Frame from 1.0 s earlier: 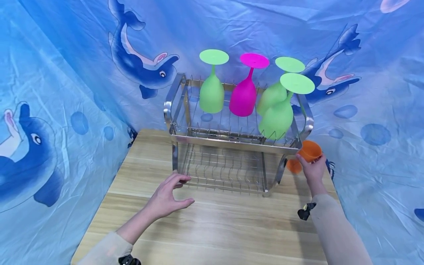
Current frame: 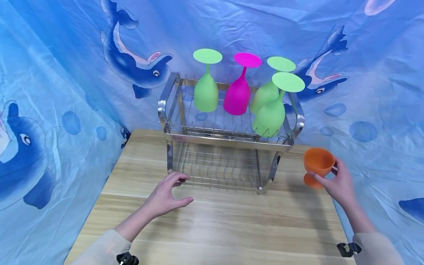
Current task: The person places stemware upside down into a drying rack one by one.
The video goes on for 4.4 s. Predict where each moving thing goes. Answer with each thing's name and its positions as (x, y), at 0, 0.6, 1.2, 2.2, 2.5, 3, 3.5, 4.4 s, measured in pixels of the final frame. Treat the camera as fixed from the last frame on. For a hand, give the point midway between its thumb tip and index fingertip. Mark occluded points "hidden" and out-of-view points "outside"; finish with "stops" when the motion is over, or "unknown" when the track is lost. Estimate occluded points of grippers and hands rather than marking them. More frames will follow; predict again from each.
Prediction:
orange plastic goblet: (318, 165) (296, 178) (253, 183) (231, 183) (229, 182) (226, 181) (219, 179) (220, 180)
left hand: (187, 191) (193, 193) (204, 192) (219, 185) (221, 185) (219, 183) (204, 181) (201, 183)
right hand: (319, 165) (293, 181) (250, 186) (228, 185) (227, 185) (224, 183) (244, 181) (236, 184)

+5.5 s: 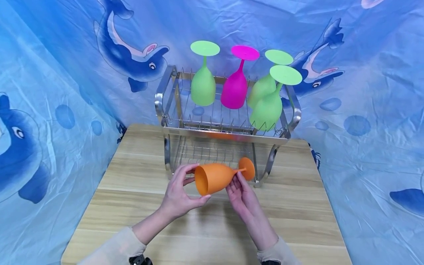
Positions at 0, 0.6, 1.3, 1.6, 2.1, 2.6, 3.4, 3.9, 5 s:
orange plastic goblet: (221, 177) (218, 177) (218, 180) (218, 180) (218, 180) (222, 179) (236, 178) (244, 169) (241, 87)
left hand: (200, 182) (198, 184) (199, 186) (198, 187) (198, 188) (198, 190) (189, 187) (188, 188) (186, 184)
right hand: (234, 172) (236, 174) (232, 169) (231, 169) (232, 169) (236, 167) (255, 160) (268, 146) (245, 55)

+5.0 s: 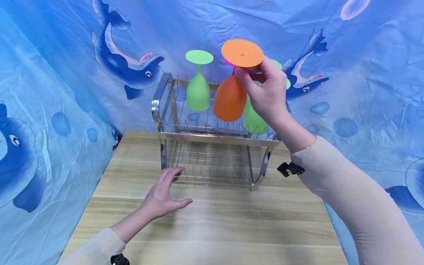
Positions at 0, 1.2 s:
orange plastic goblet: (233, 91) (230, 108)
right hand: (236, 63) (232, 87)

